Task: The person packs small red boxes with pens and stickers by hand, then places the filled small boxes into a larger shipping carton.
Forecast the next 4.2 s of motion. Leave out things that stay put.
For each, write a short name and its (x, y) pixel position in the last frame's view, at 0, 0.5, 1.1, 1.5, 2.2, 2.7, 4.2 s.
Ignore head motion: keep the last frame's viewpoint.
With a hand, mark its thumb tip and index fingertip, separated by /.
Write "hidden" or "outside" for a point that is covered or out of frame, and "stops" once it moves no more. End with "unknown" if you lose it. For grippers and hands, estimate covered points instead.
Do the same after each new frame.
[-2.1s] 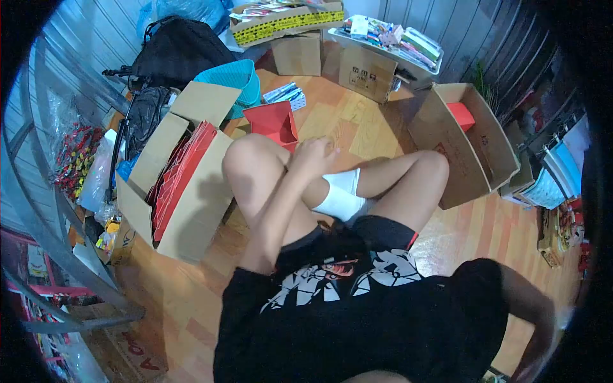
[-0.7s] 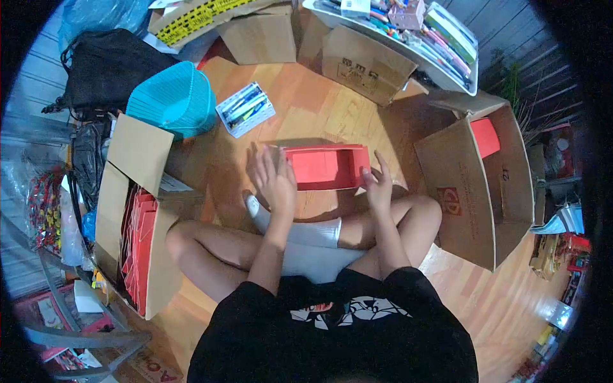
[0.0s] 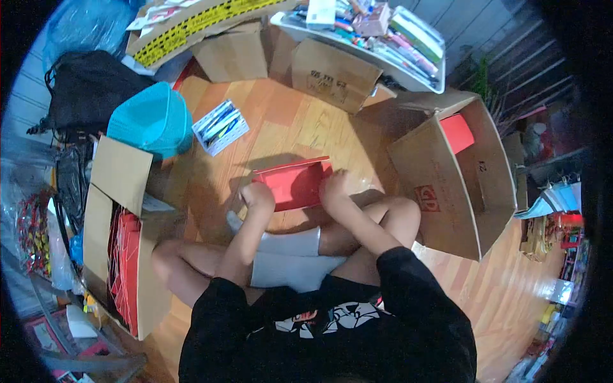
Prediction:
small red box with folding lid: (294, 185) (298, 189) (299, 204) (293, 204) (307, 199) (311, 193) (309, 184)
small white pen pack: (419, 28) (419, 28) (419, 28) (419, 28) (416, 23) (436, 7) (304, 180)
left hand: (262, 191)/(258, 196) (274, 192)/(264, 200) (277, 212)/(267, 216) (272, 215)/(265, 222) (272, 198)/(269, 218) (279, 197)/(276, 211) (288, 211)/(276, 193)
right hand: (326, 183)/(332, 180) (323, 191)/(330, 187) (324, 195)/(334, 203) (320, 200)/(326, 200) (420, 32)/(427, 21) (441, 22)/(451, 9) (317, 190)/(317, 175)

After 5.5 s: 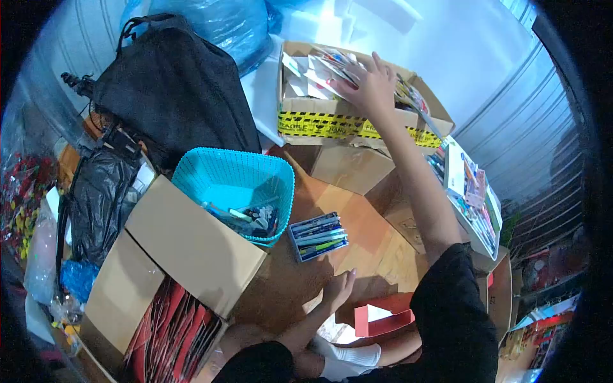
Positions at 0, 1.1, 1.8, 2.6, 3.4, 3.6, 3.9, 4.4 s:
white card with pink heart and animal charm: hidden (331, 79) (390, 300) (372, 297) (375, 297) (376, 301) (368, 305) (368, 305)
left hand: (354, 272)/(349, 280) (353, 263)/(353, 273) (394, 337)/(397, 330) (399, 310)/(395, 304) (397, 308)/(401, 301) (393, 314)/(400, 306) (390, 335)/(398, 325) (355, 352)/(355, 347)
right hand: (340, 81)/(351, 67) (341, 86)/(335, 71) (421, 351)/(429, 331) (425, 337)/(420, 333) (419, 331)/(414, 329) (419, 331)/(414, 329) (469, 296)/(466, 293) (476, 235)/(478, 230)

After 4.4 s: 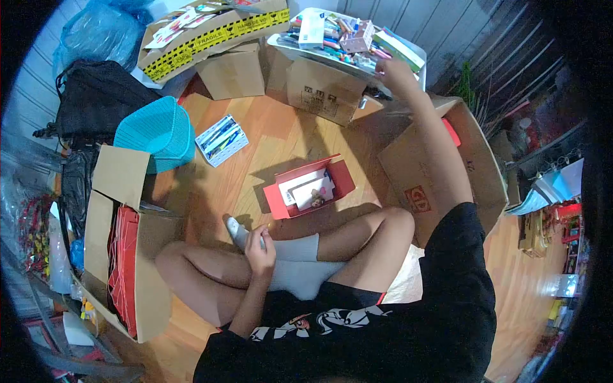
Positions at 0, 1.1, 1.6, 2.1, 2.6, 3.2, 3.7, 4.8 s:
small red box with folding lid: (308, 188) (309, 188) (307, 184) (307, 183) (306, 200) (301, 207) (307, 204) (304, 202)
left hand: (264, 233)/(264, 228) (278, 210)/(273, 204) (309, 216)/(293, 195) (305, 220)/(292, 196) (296, 225)/(285, 205) (287, 218)/(266, 188) (298, 217)/(287, 197) (294, 229)/(298, 210)
right hand: (379, 78)/(381, 73) (354, 181)/(355, 178) (333, 185)/(338, 177) (330, 189)/(338, 180) (345, 182)/(345, 174) (326, 211)/(325, 191) (322, 211)/(352, 185) (319, 227)/(315, 206)

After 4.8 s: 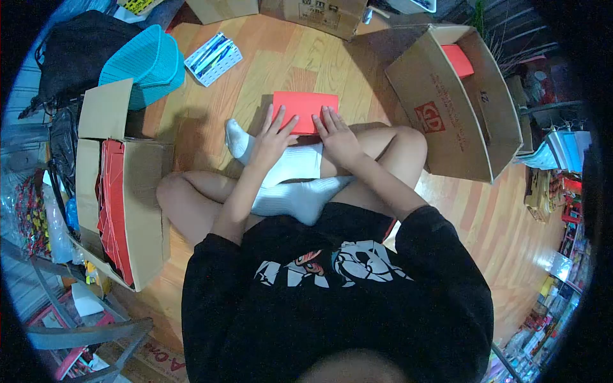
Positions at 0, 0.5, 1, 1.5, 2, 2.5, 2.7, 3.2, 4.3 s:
small red box with folding lid: (306, 112) (309, 112) (309, 110) (310, 110) (311, 109) (319, 106) (353, 83) (491, 77) (466, 119)
left hand: (295, 140)/(298, 118) (290, 134)/(290, 116) (288, 133)/(292, 117) (293, 136)/(291, 118) (303, 136)/(289, 111) (303, 113)/(296, 104) (325, 82)/(321, 77) (492, 69)/(472, 61) (468, 126)/(452, 120)
right hand: (323, 139)/(317, 116) (322, 133)/(318, 115) (323, 132)/(318, 116) (332, 133)/(319, 116) (317, 138)/(310, 114) (338, 109)/(332, 93) (421, 122)/(415, 109) (424, 224)/(429, 216) (420, 226)/(428, 215)

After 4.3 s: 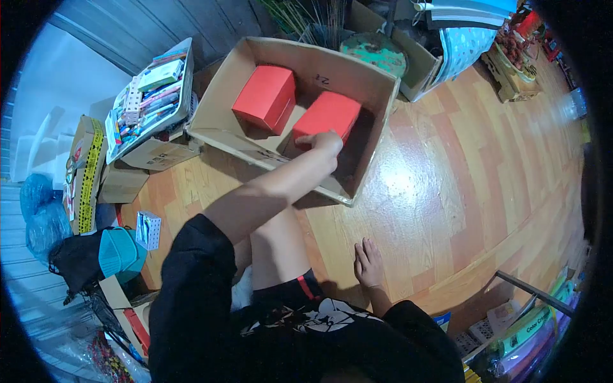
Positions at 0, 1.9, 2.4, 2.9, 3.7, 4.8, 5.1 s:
small red box with folding lid: (327, 121) hidden (340, 126) stops
small closed red box: (264, 98) (264, 98) (264, 98) (260, 97) (250, 98) (248, 96) (247, 105)

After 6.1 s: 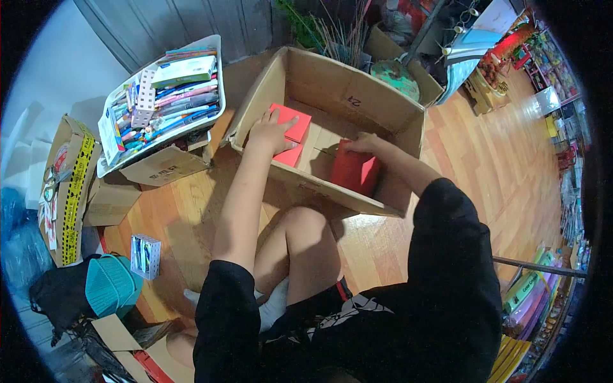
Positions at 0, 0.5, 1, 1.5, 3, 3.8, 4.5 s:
small red box with folding lid: (355, 168) (371, 164) (364, 172) (355, 178) hidden (361, 181) (363, 177)
right hand: (344, 152)/(357, 141) (378, 177)/(359, 137) (364, 192)/(367, 154) (350, 187)/(339, 158) (347, 174)/(360, 175) (361, 178)/(354, 163) (373, 202)/(363, 194)

